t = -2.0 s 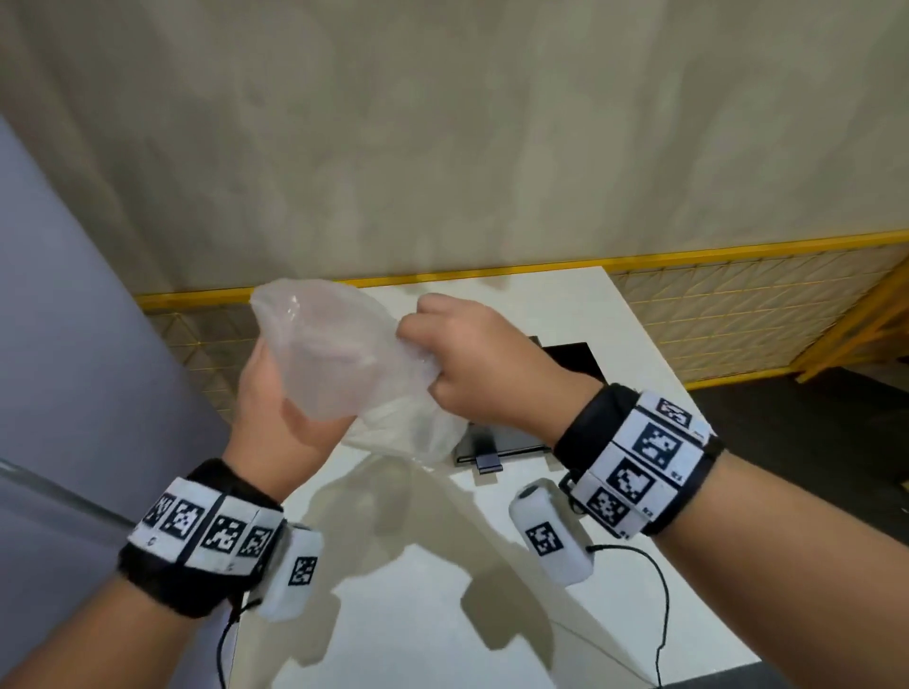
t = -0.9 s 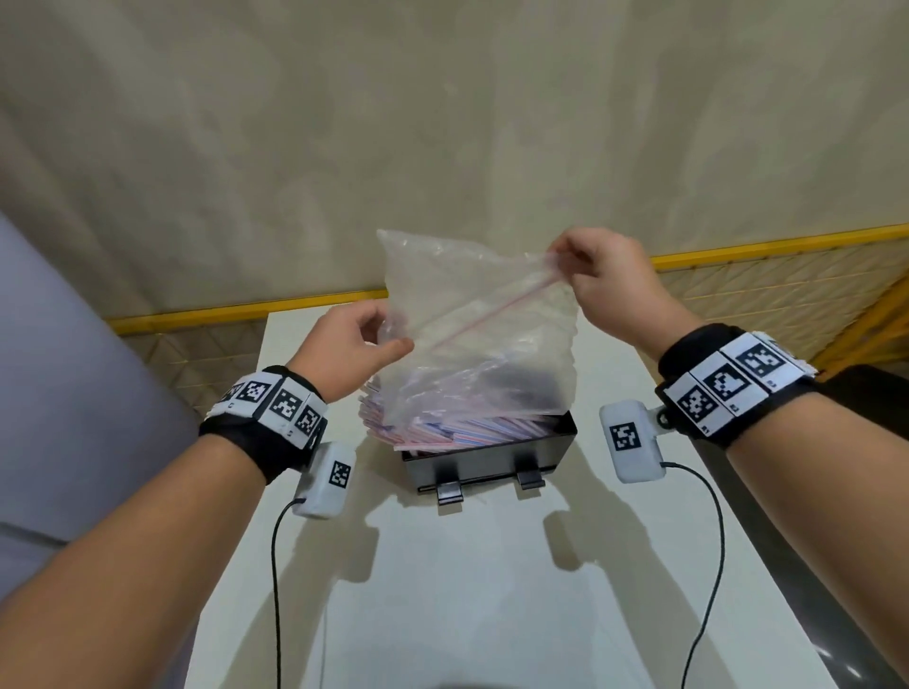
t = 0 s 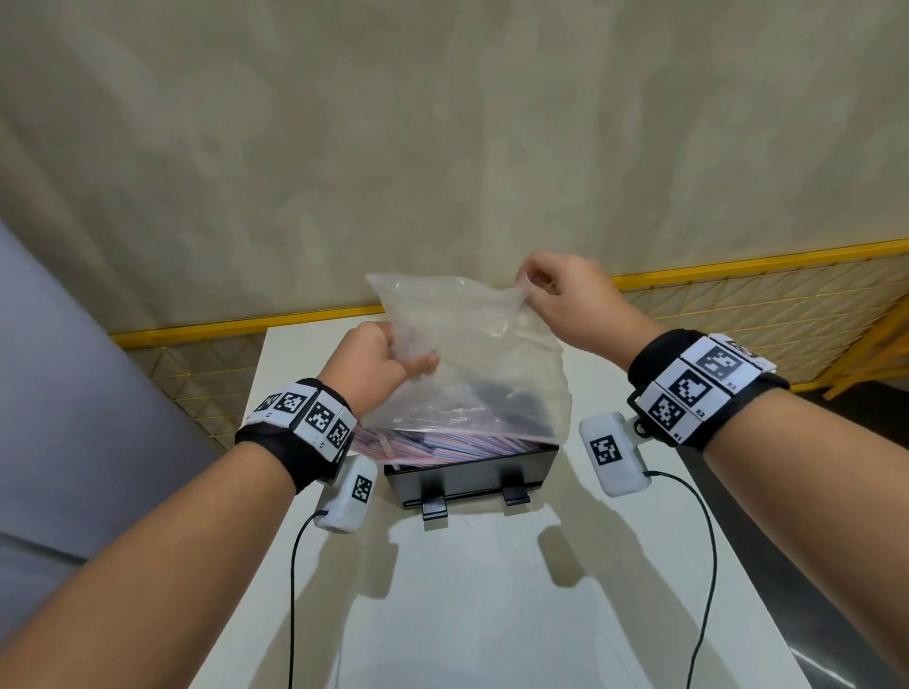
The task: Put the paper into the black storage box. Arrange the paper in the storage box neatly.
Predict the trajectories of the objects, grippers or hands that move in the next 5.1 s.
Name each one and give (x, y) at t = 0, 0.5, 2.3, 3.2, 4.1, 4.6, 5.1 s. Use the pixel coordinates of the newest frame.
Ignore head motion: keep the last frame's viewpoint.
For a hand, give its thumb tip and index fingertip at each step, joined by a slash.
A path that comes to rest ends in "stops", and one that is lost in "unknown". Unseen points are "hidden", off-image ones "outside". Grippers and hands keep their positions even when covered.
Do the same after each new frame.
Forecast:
clear plastic bag: (469, 358) (457, 355) (468, 341) (198, 524) (231, 557) stops
bundle of pink and blue paper straws: (443, 440) (443, 440) (443, 440) (425, 424) stops
left hand: (436, 357)/(419, 367) (428, 355)/(395, 373) (409, 342)/(389, 361) (185, 507)/(168, 494) (307, 410)/(292, 383) (330, 371)/(365, 382) (357, 376)/(387, 385)
right hand: (530, 285)/(525, 290) (527, 263)/(538, 263) (574, 310)/(572, 313) (500, 434)/(484, 404) (454, 475)/(468, 434) (454, 478)/(462, 436) (455, 479)/(452, 419)

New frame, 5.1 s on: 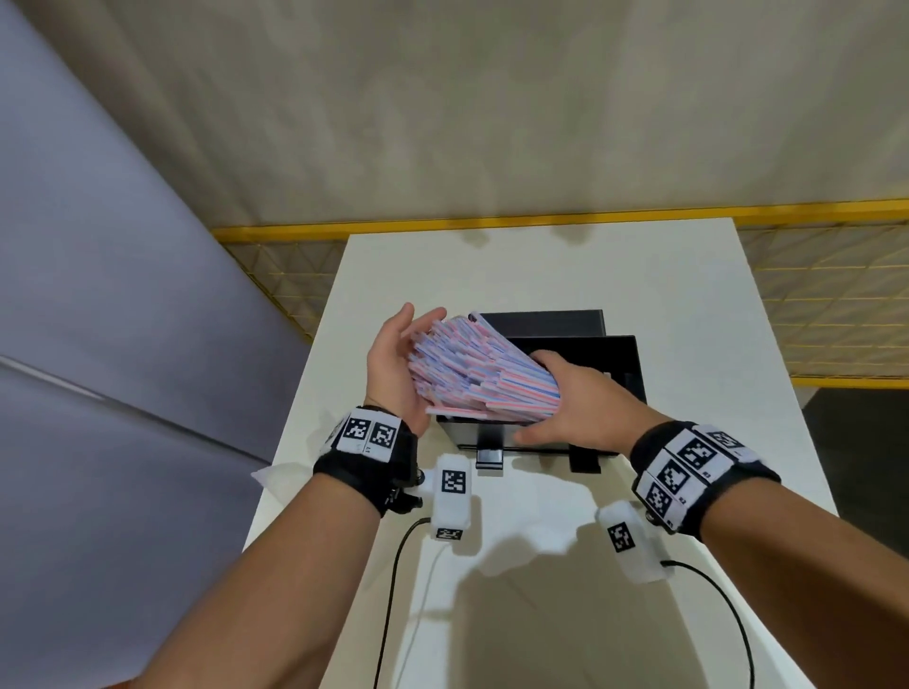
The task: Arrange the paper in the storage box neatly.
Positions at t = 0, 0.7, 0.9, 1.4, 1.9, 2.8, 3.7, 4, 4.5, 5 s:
bundle of pink and blue paper straws: (483, 372) (485, 357) (485, 363) (464, 375) (471, 376) (471, 369) (472, 381) (467, 384) (475, 385) (497, 388)
left hand: (415, 309)/(451, 321) (424, 292)/(485, 312) (428, 309)/(456, 324) (344, 291)/(381, 308) (404, 301)/(442, 327) (403, 294)/(480, 325) (419, 329)/(428, 346) (418, 396)/(391, 417) (328, 429)/(283, 434) (413, 353)/(366, 364)
right hand: (514, 442)/(523, 370) (512, 412)/(526, 363) (512, 420)/(521, 369) (490, 433)/(502, 368) (493, 433)/(517, 394) (489, 431)/(495, 368) (493, 434)/(510, 382) (490, 438)/(503, 379) (503, 447)/(521, 359) (584, 439)/(568, 346)

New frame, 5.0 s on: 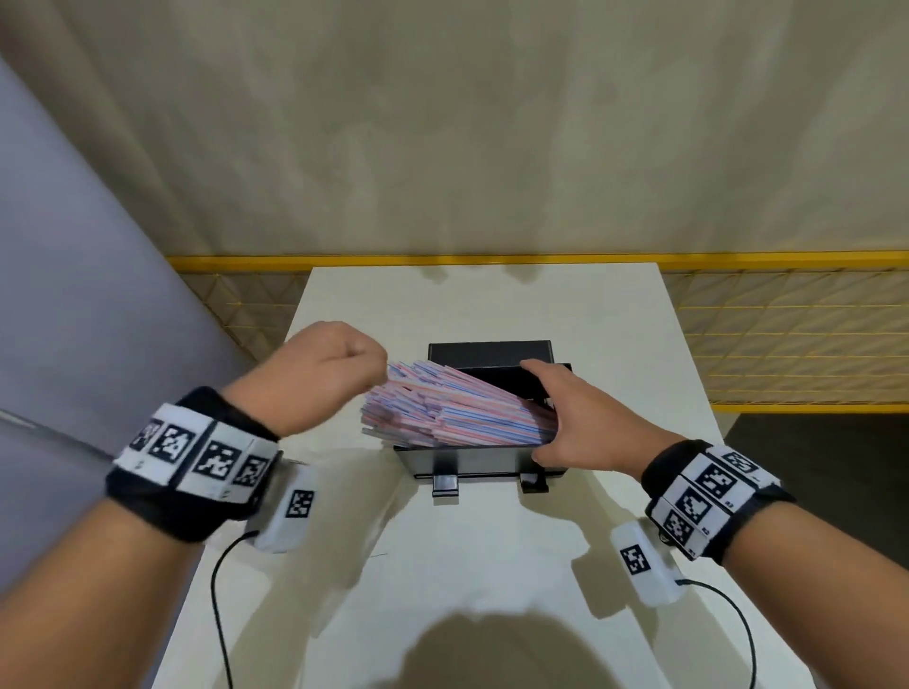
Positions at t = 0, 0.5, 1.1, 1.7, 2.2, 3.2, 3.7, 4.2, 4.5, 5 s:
left hand: (384, 371)/(340, 381) (388, 355)/(396, 359) (386, 351)/(405, 357) (387, 342)/(419, 356) (391, 367)/(410, 369) (422, 384)/(399, 365) (465, 445)/(438, 396) (395, 395)/(397, 356) (401, 360)/(405, 357) (438, 393)/(411, 382)
right hand: (535, 453)/(519, 369) (456, 470)/(473, 402) (456, 460)/(471, 403) (476, 441)/(473, 394) (490, 438)/(482, 420) (486, 401)/(490, 414) (496, 432)/(483, 417) (510, 428)/(496, 405) (500, 419)/(494, 417) (489, 426)/(491, 391)

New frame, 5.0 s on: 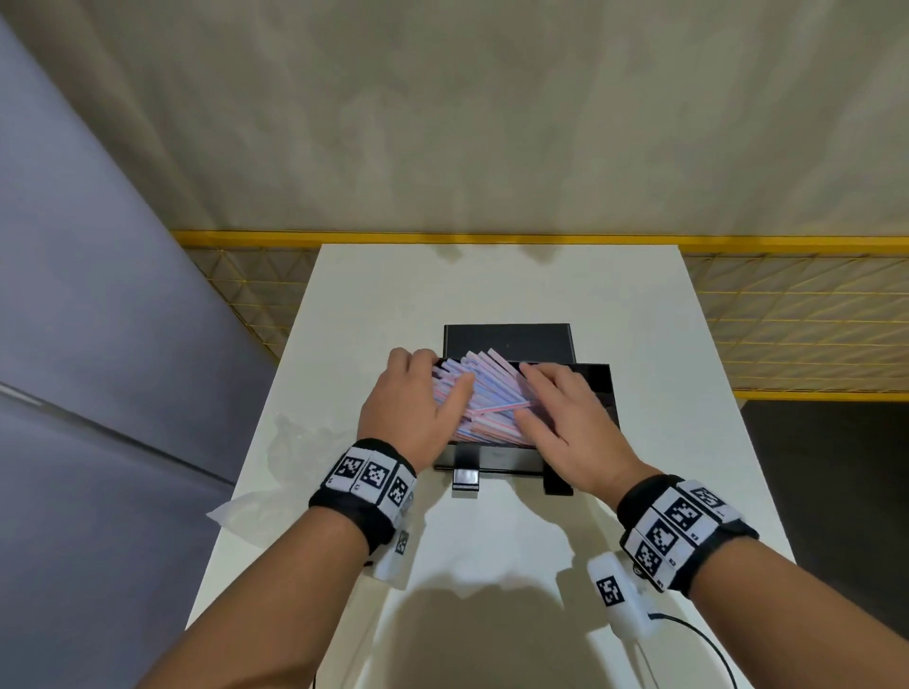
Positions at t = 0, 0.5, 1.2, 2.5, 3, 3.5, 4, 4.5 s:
left hand: (466, 375)/(435, 363) (468, 375)/(445, 376) (454, 376)/(441, 376) (425, 351)/(429, 362) (454, 374)/(434, 385) (454, 365)/(438, 387) (465, 363)/(458, 388) (452, 362)/(457, 385)
right hand: (518, 410)/(518, 374) (496, 439)/(509, 382) (480, 454)/(492, 389) (506, 435)/(502, 390) (494, 426)/(516, 385) (485, 422)/(513, 362) (474, 444)/(499, 376) (478, 435)/(498, 369)

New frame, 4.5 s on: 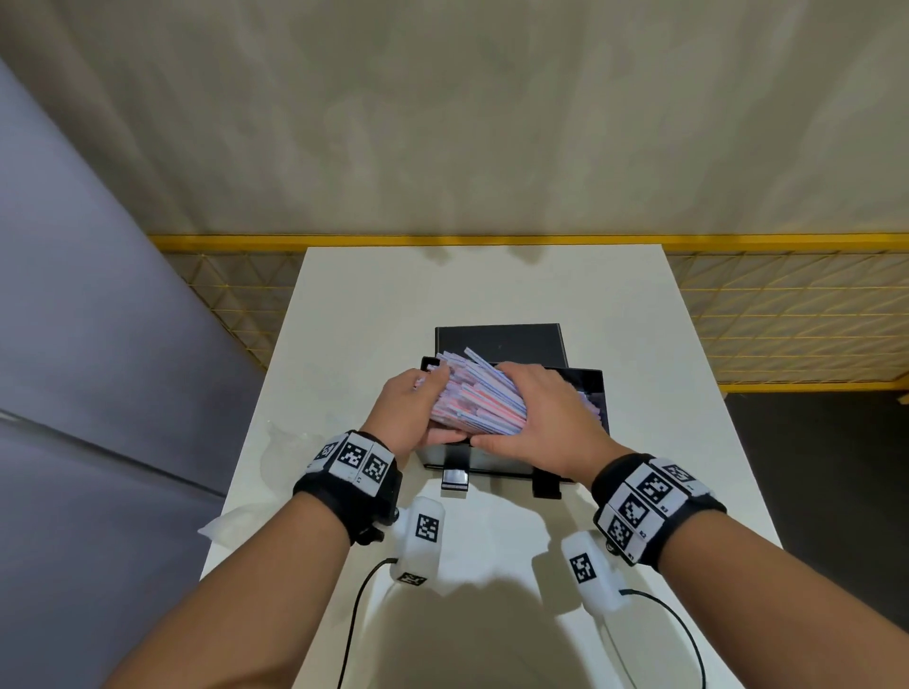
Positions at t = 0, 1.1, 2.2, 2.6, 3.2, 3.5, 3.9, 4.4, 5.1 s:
bundle of pink and blue paper straws: (483, 396) (476, 411) (480, 413) (485, 417) (484, 421) (494, 421) (493, 420) (521, 412) (515, 420)
left hand: (448, 366)/(453, 389) (419, 424)/(419, 412) (465, 457)/(432, 349) (466, 454)/(429, 354) (468, 460)/(440, 365) (471, 459)/(443, 368) (469, 459)/(445, 370) (471, 463)/(452, 373) (510, 464)/(479, 372)
right hand: (476, 439)/(493, 372) (512, 440)/(508, 398) (499, 436)/(515, 414) (470, 443)/(504, 423) (473, 442)/(505, 416) (487, 444)/(521, 425) (510, 436)/(518, 427) (509, 491)/(519, 472) (501, 475)/(532, 413)

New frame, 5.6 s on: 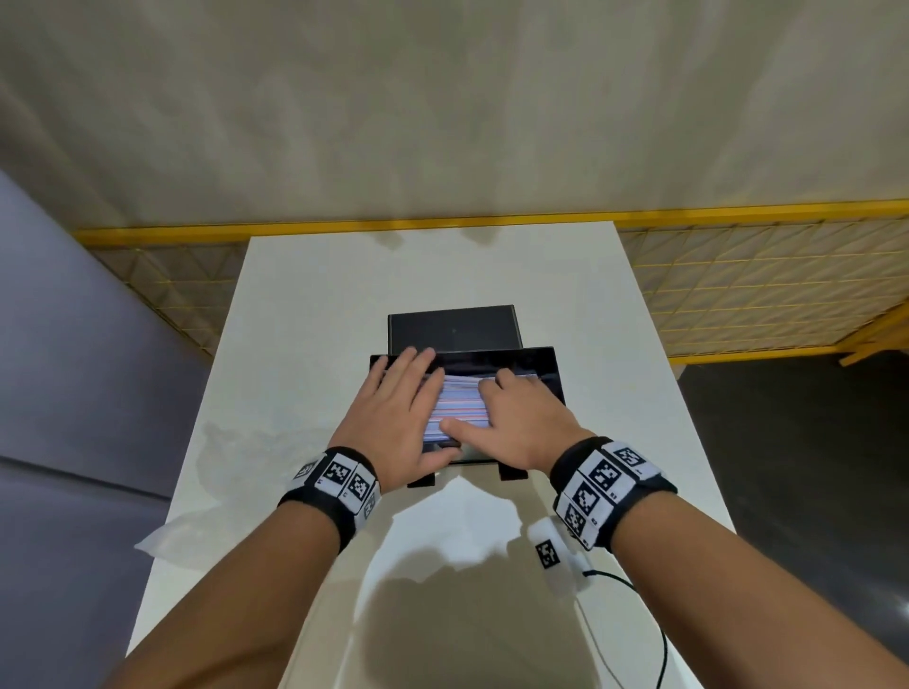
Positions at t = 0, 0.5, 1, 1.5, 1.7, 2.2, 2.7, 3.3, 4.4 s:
left hand: (458, 449)/(434, 377) (451, 448)/(443, 381) (446, 449)/(438, 392) (444, 449)/(439, 378) (443, 449)/(439, 383) (446, 445)/(440, 381) (453, 443)/(440, 363) (423, 409)/(418, 393) (399, 442)/(421, 440)
right hand: (445, 421)/(484, 402) (446, 420)/(485, 404) (447, 415)/(486, 405) (451, 408)/(480, 401) (456, 381)/(469, 366) (504, 341)/(517, 355) (549, 330)/(572, 314) (516, 379)/(514, 385) (492, 456)/(505, 446)

